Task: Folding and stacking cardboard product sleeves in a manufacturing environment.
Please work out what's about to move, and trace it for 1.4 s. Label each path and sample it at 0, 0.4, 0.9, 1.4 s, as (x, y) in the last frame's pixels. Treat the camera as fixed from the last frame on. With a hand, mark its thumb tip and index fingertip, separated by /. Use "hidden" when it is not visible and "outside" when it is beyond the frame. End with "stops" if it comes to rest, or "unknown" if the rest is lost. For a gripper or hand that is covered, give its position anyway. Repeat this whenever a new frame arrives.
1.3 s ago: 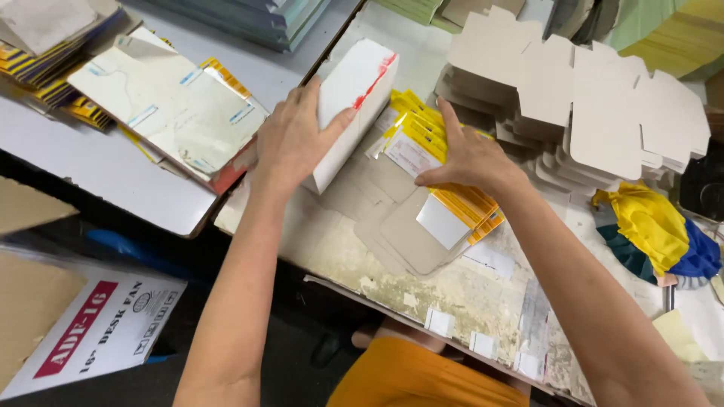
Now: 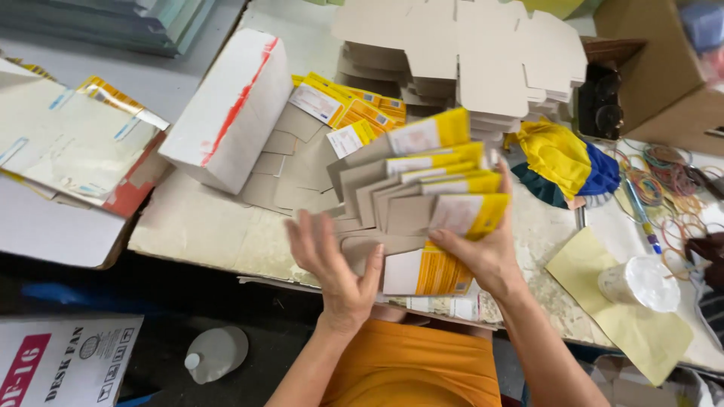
bunch of yellow printed cardboard sleeves: (416, 192) (482, 258) (542, 257) (539, 234)
left hand: (381, 248)/(322, 213) (395, 230)/(405, 235) (540, 218)/(538, 221) (619, 248)/(604, 179)
right hand: (436, 238)/(496, 164) (488, 293)/(509, 256) (501, 255)/(591, 211) (526, 253)/(576, 205)

